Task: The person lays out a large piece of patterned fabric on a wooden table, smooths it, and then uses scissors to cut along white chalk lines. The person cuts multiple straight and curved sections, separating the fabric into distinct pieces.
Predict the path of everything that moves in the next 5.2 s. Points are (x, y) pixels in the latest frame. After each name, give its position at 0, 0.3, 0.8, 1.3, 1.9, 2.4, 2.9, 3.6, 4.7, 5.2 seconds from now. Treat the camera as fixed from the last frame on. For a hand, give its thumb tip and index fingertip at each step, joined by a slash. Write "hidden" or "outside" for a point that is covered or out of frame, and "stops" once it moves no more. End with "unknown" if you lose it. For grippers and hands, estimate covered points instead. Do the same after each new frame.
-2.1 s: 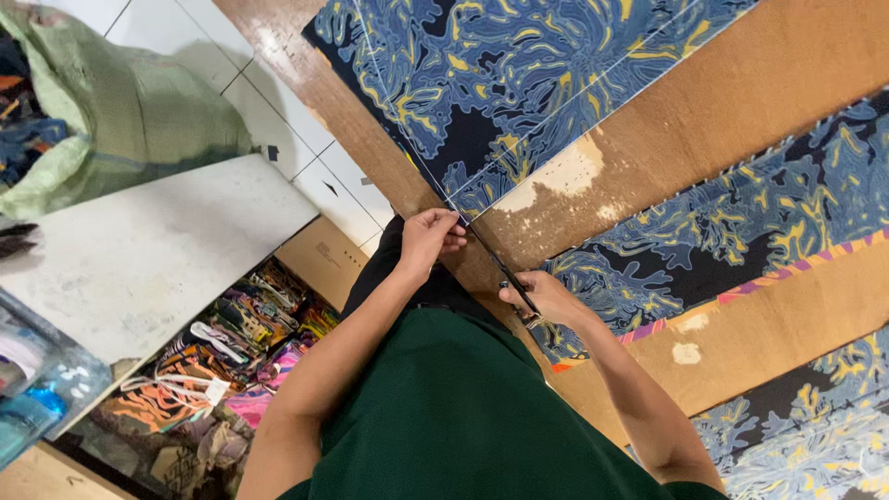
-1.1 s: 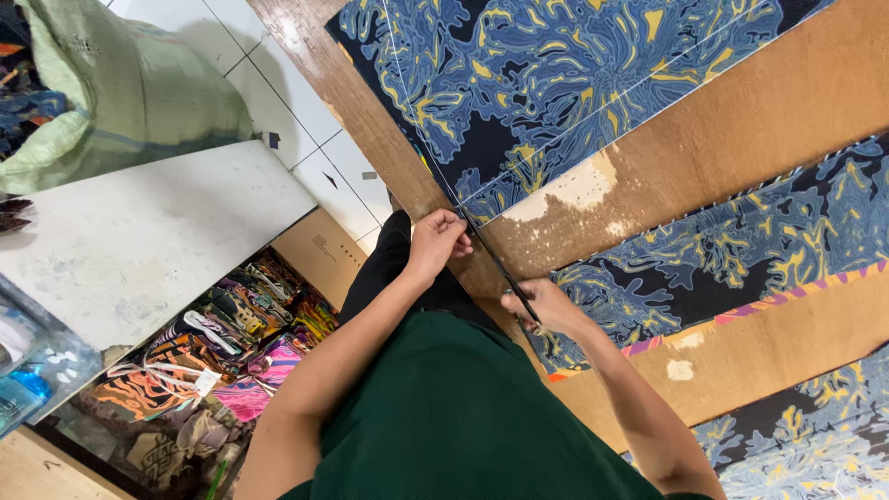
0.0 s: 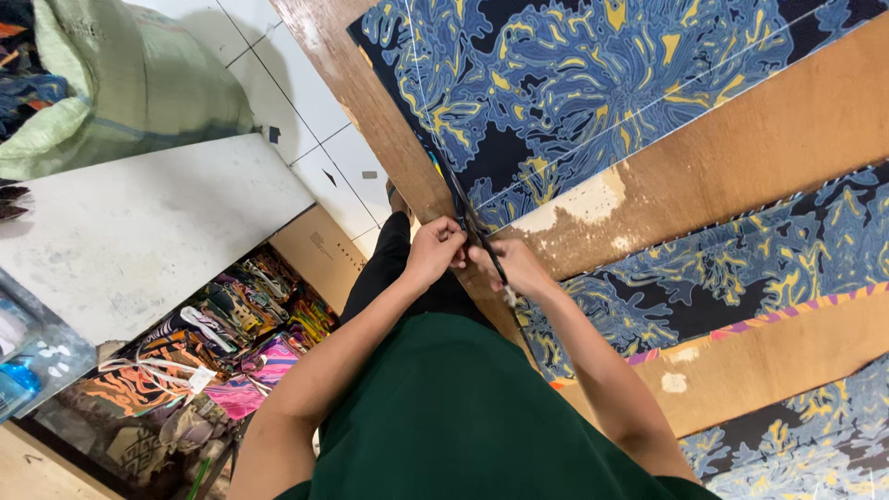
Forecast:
black tailor's scissors: (478, 233) (473, 223) (463, 200) (478, 206) (462, 182) (464, 181) (454, 144) stops
large layered blue patterned fabric panel: (590, 76) (598, 66) (609, 49) outside stops
narrow dark blue fabric trimming: (428, 160) (427, 152) (428, 141) (388, 78) (388, 78) (391, 31) (390, 42) (390, 42) (396, 26) (394, 28)
left hand: (464, 233)/(463, 237) (461, 232)/(461, 237) (455, 221)/(451, 233) (329, 68)/(324, 40) (403, 61)/(402, 8) (409, 55)/(410, 40) (393, 22)/outside (394, 27)/outside (412, 64)/(412, 48) (412, 67)/(412, 51)
right hand: (473, 251)/(488, 270) (464, 243)/(479, 265) (452, 212)/(465, 236) (469, 218)/(482, 237) (452, 207)/(466, 227) (455, 210)/(465, 227) (438, 158)/(450, 186) (434, 158)/(448, 187) (445, 177)/(451, 202) (444, 167)/(455, 192)

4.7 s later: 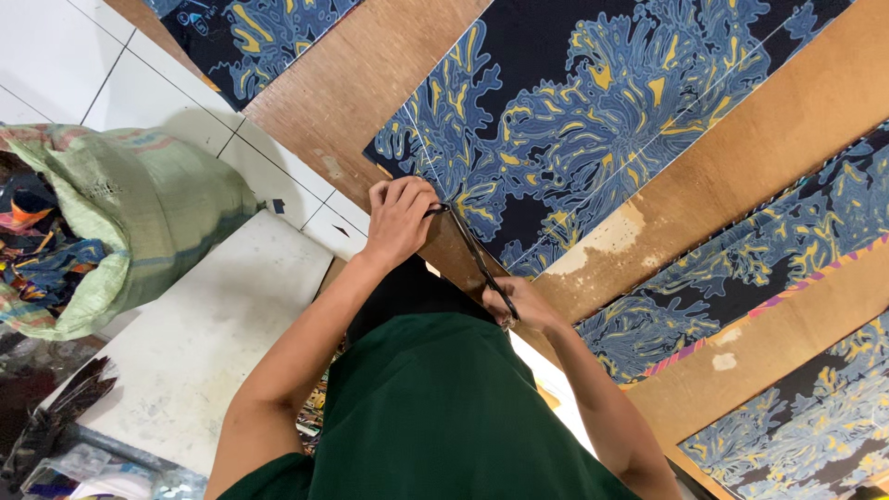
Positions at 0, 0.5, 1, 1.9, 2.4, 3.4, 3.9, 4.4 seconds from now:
black tailor's scissors: (485, 268) (483, 262) (482, 261) (464, 246) (455, 228) (440, 197) (633, 275) (695, 295)
narrow dark blue fabric trimming: (411, 183) (409, 182) (407, 181) (414, 197) (414, 197) (402, 181) (89, 255) hidden
left hand: (433, 211)/(432, 202) (432, 211)/(432, 202) (432, 210)/(431, 203) (411, 179)/(398, 134) (412, 183)/(399, 137) (416, 184)/(392, 145) (40, 246)/(34, 238) (405, 144)/(366, 99)
right hand: (483, 294)/(489, 306) (480, 286)/(490, 296) (478, 284)/(487, 295) (457, 271)/(474, 286) (449, 255)/(465, 274) (436, 232)/(454, 246) (597, 294)/(594, 310) (652, 288)/(660, 313)

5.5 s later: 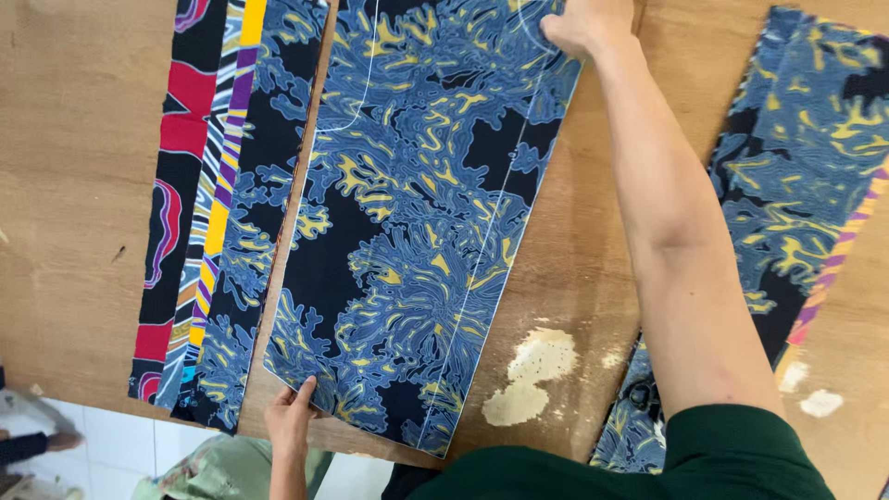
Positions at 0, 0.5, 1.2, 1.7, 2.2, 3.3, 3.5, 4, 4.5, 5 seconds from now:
black tailor's scissors: (646, 389) (646, 389) (646, 389) (646, 389) (660, 403) outside outside (530, 475) (527, 466) (526, 446)
large layered blue patterned fabric panel: (417, 187) (449, 220) (465, 261) stops
left hand: (312, 375)/(313, 378) (244, 252)/(213, 267) (443, 328)/(439, 290) (452, 353)/(449, 319) (522, 368)/(531, 334) (520, 414)/(543, 396) (518, 414)/(542, 395) (515, 413)/(535, 383) (511, 364)/(522, 329) (509, 360)/(520, 324)
right hand: (559, 18)/(575, 8) (684, 226)/(704, 222) (453, 363)/(468, 325) (614, 396)/(642, 376) (632, 424)/(660, 411) outside outside outside (509, 488)/(516, 499) (508, 466)/(513, 478)

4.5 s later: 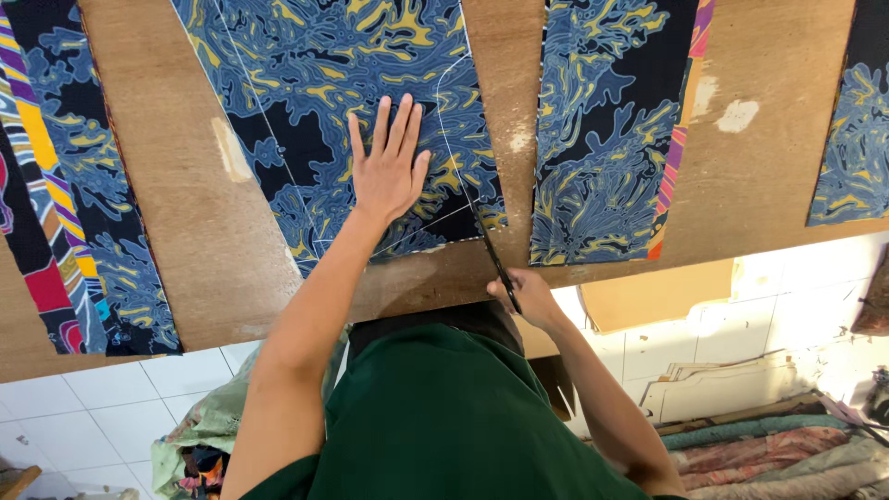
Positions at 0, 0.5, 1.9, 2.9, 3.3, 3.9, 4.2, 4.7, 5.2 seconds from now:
black tailor's scissors: (496, 258) (484, 238) (450, 179) (501, 254) (469, 232) (447, 179) (439, 173) (429, 169) (418, 142)
large layered blue patterned fabric panel: (344, 94) (344, 94) (344, 94) (273, 3) outside outside outside stops
left hand: (427, 156)/(418, 109) (424, 153)/(414, 106) (406, 86)/(409, 37) (404, 220)/(407, 205) (396, 225)/(398, 214) (382, 228)/(381, 214) (370, 119)/(382, 82) (388, 63)/(406, 21) (386, 62)/(404, 16)
right hand: (488, 287)/(503, 297) (476, 265)/(489, 277) (436, 202)/(452, 225) (483, 295)/(492, 303) (467, 285)/(485, 299) (439, 209)/(445, 228) (426, 198)/(435, 215) (410, 196)/(420, 215) (395, 171)/(397, 181)

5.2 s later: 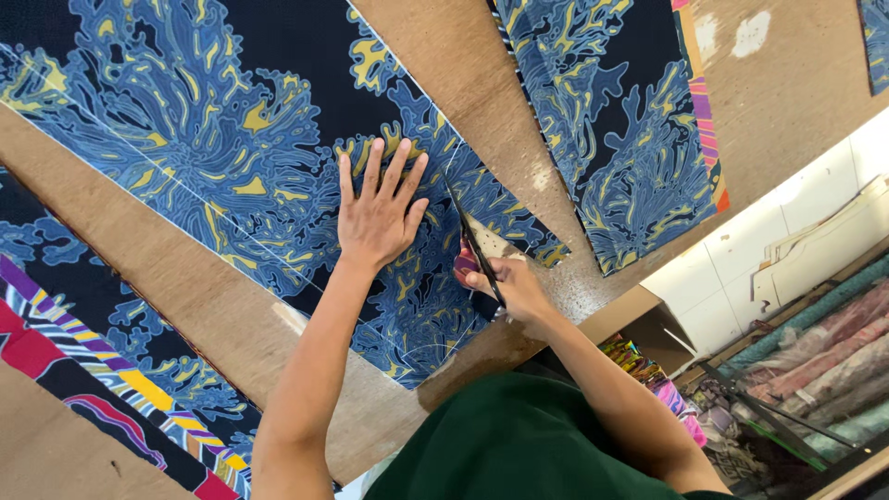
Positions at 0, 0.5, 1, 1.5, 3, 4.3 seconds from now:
black tailor's scissors: (475, 246) (457, 257) (434, 245) (420, 248) (640, 151) (672, 123)
small curved blue fabric offcut: (506, 208) (506, 208) (506, 208) (506, 208) (506, 208) (604, 187)
left hand: (425, 200)/(425, 157) (428, 200)/(427, 155) (429, 202)/(426, 155) (426, 200)/(424, 153) (310, 104)/(275, 55) (473, 196)/(464, 162)
right hand: (467, 280)/(468, 282) (441, 282)/(447, 295) (412, 275)/(418, 294) (401, 268)/(401, 288) (612, 200)/(660, 193) (590, 211)/(602, 199)

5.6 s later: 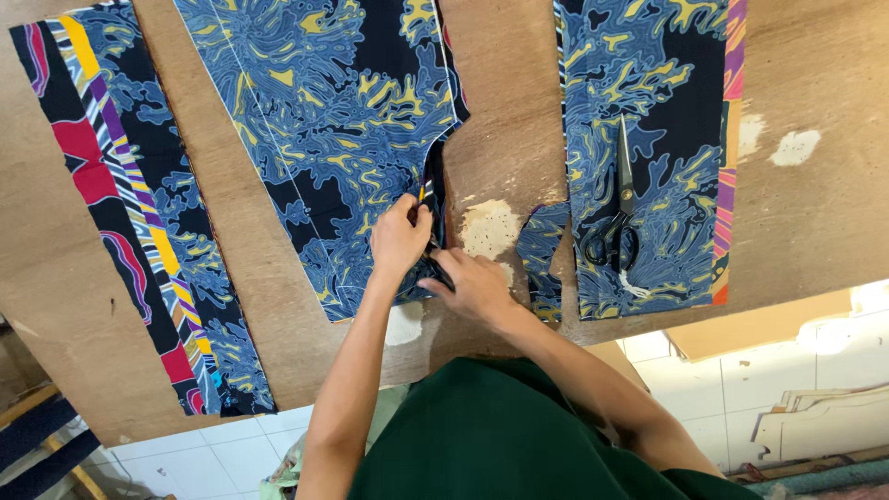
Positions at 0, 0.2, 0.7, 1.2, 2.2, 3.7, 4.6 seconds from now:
black tailor's scissors: (621, 211) (621, 211) (621, 211) (621, 211) (621, 211) hidden (699, 139)
large layered blue patterned fabric panel: (340, 132) (344, 134) (341, 138) (339, 137) (439, 175) stops
left hand: (424, 207)/(416, 212) (416, 227)/(404, 211) (368, 239)/(358, 219) (412, 256)/(407, 233) (463, 257)/(468, 224) (410, 462)/(409, 457) (500, 290)/(501, 268)
right hand: (427, 282)/(439, 256) (445, 278)/(464, 264) (427, 313)/(404, 284) (445, 337)/(449, 312) (514, 289)/(522, 230) (531, 413)/(525, 393) (684, 184)/(705, 149)

